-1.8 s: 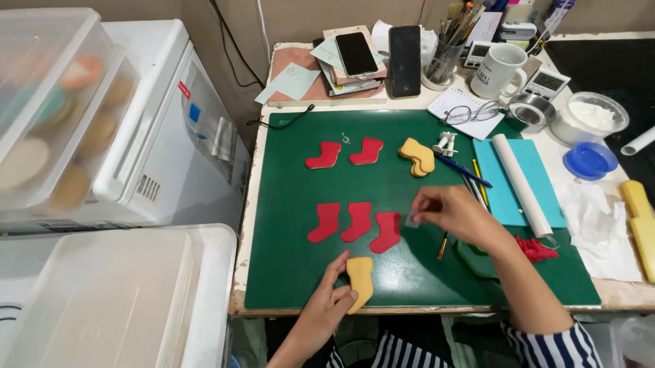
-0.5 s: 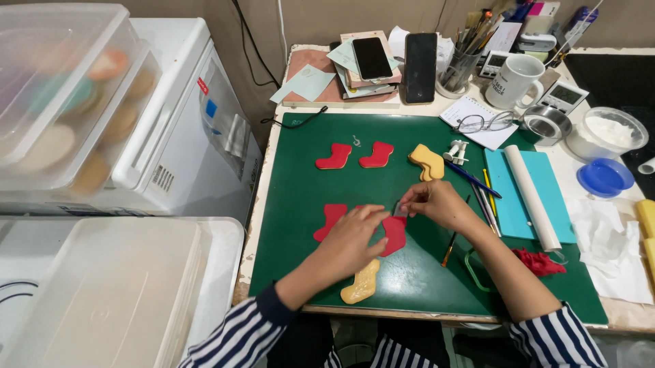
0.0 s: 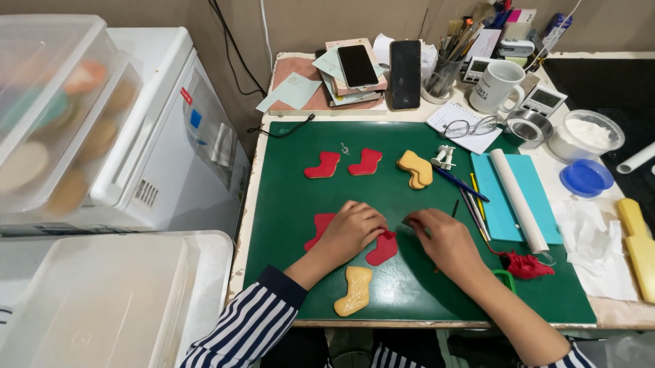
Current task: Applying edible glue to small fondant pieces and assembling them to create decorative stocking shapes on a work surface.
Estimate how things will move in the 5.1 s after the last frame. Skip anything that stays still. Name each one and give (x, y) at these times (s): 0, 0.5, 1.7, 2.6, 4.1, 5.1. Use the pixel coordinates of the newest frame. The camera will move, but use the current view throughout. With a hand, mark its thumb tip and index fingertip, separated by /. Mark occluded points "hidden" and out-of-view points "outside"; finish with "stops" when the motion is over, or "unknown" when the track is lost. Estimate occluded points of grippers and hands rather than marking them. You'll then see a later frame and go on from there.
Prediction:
stocking-shaped cookie: (356, 291) (356, 291) (358, 293) (378, 278) hidden hidden
red fondant stocking cutout: (385, 248) (380, 252) (409, 259) (374, 290) (377, 283) (377, 283)
left hand: (383, 231)/(383, 229) (381, 237)/(379, 225) (344, 320)/(337, 286) (368, 308)/(363, 290) (368, 305)/(363, 286) (370, 301)/(363, 278)
right hand: (410, 226)/(408, 221) (388, 244)/(387, 237) (416, 263)/(410, 245) (381, 277)/(373, 277) (396, 268)/(389, 260) (397, 288)/(398, 272)

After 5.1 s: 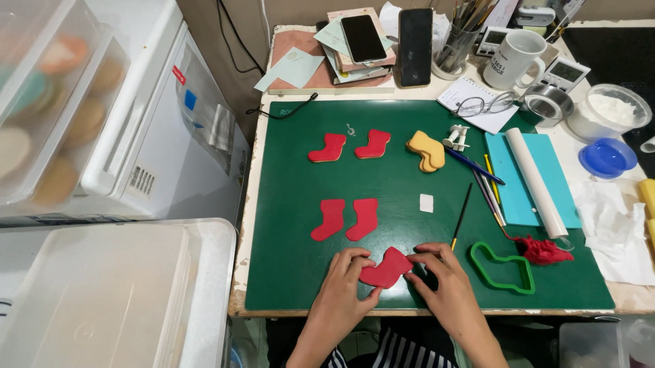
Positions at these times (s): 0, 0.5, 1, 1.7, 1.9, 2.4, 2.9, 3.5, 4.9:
red fondant stocking cutout: (388, 270) (389, 285) (386, 292) (394, 292) (395, 293) (394, 294) (392, 293) (390, 291) (377, 290)
left hand: (381, 289)/(374, 266) (381, 297)/(379, 282) (377, 308)/(372, 287) (388, 312)/(378, 289) (390, 312)/(381, 296) (392, 314)/(380, 300) (390, 313)/(374, 297) (387, 313)/(372, 295) (376, 316)/(361, 288)
right hand: (408, 275)/(409, 259) (414, 288)/(404, 271) (410, 298)/(402, 265) (397, 277)/(392, 272) (397, 279)/(391, 271) (400, 276)/(391, 272) (402, 275)/(391, 258) (405, 280)/(397, 255) (404, 295)/(397, 262)

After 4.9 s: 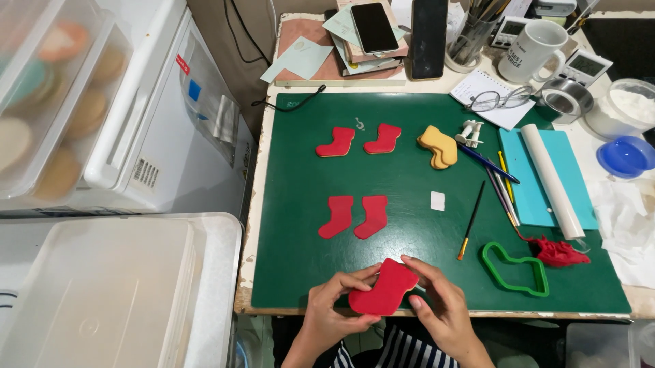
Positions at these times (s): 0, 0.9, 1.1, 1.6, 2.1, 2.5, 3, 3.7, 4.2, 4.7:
stocking-shaped cookie: (386, 291) (389, 296) (388, 296) (393, 307) (393, 312) (392, 309) (392, 310) (391, 312) (386, 307) (386, 308)
red fondant stocking cutout: (386, 290) (389, 295) (388, 295) (394, 307) (394, 312) (393, 310) (393, 311) (393, 312) stops
left hand: (385, 318)/(370, 288) (383, 323)/(372, 291) (383, 323)/(372, 290) (384, 326)/(383, 290) (380, 327)/(377, 294) (382, 326)/(379, 295) (382, 326)/(380, 297) (378, 327)/(373, 292) stops
right hand: (414, 295)/(407, 261) (414, 301)/(401, 266) (405, 309)/(399, 270) (400, 332)/(390, 289) (413, 325)/(393, 298) (393, 311)/(392, 299) (393, 312)/(392, 300) (387, 341)/(387, 301) (381, 303)/(385, 296) (375, 309)/(387, 298)

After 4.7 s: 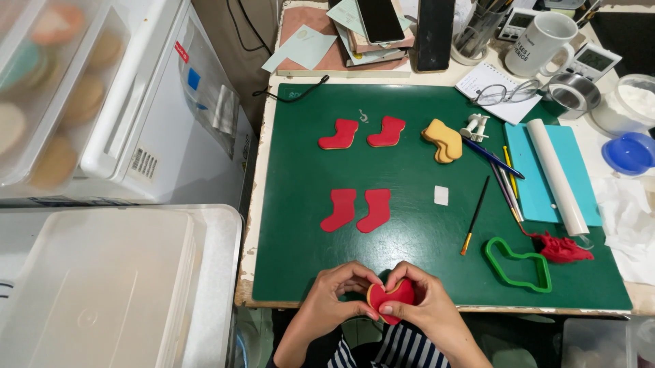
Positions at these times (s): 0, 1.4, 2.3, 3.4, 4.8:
stocking-shaped cookie: (389, 303) (389, 302) (391, 289) (392, 290) (393, 294)
red fondant stocking cutout: (391, 304) (391, 303) (392, 289) (393, 290) (394, 294)
left hand: (383, 314)/(379, 285) (384, 317)/(380, 288) (375, 306)/(368, 277) (376, 306)/(373, 277) (375, 302)/(375, 277)
right hand: (377, 304)/(390, 293) (378, 296)/(389, 291) (395, 294)/(391, 255) (386, 319)/(391, 259) (395, 316)/(397, 272)

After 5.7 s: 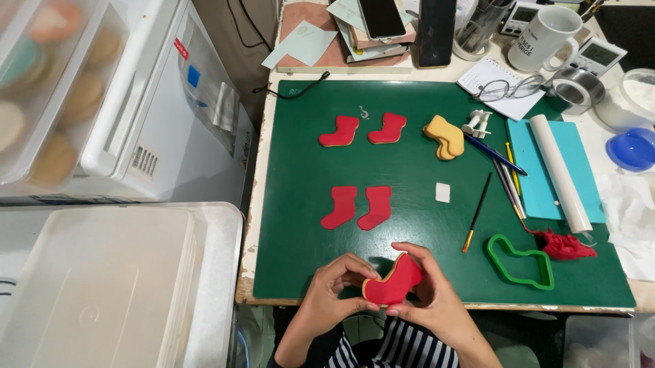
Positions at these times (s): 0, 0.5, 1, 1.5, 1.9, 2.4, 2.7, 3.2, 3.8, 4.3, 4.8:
stocking-shaped cookie: (393, 283) (395, 281) (404, 282) (395, 286) (391, 275) (393, 269) (392, 275) (391, 277) (390, 279) stops
red fondant stocking cutout: (395, 284) (396, 281) (405, 282) (397, 287) (392, 274) (394, 268) (393, 274) (387, 273) (391, 282) stops
left hand: (381, 308)/(372, 278) (388, 307)/(378, 271) (376, 290)/(384, 274) (381, 296)/(385, 281) (371, 277)/(378, 273) (386, 299)/(380, 268) (382, 301)/(377, 274) (377, 299)/(371, 273) (387, 298)/(378, 274) stops
right hand: (385, 309)/(394, 249) (378, 303)/(405, 250) (390, 302)/(409, 248) (384, 308)/(401, 254) (397, 286)/(406, 232) (392, 279)/(400, 233) (421, 266)/(408, 236) (427, 272)/(408, 238) (408, 274)/(399, 262) (418, 260)/(395, 259) (434, 286)/(397, 262)

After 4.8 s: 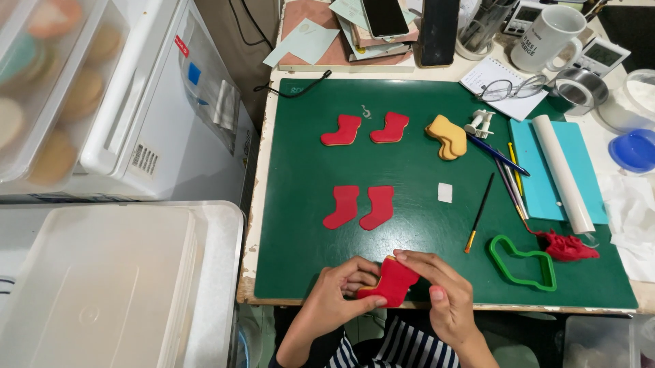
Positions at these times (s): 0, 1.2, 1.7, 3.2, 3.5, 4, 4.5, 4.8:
stocking-shaped cookie: (390, 283) (378, 299) (379, 311) (370, 269) (369, 279) (368, 275) (367, 272) (375, 287)
red fondant stocking cutout: (392, 284) (377, 301) (377, 313) (375, 269) (373, 279) (373, 275) (372, 271) (380, 286)
left hand: (386, 300)/(381, 276) (383, 293)/(393, 290) (386, 311)/(389, 311) (362, 264)/(380, 261) (361, 265)/(365, 287) (362, 266)/(370, 243) (360, 261)/(363, 244) (372, 275)/(376, 250)
right hand: (437, 286)/(399, 261) (392, 311)/(372, 267) (386, 334)/(365, 294) (367, 292)/(391, 228) (366, 305)/(392, 233) (364, 301)/(372, 250) (359, 301)/(363, 257) (367, 299)/(379, 243)

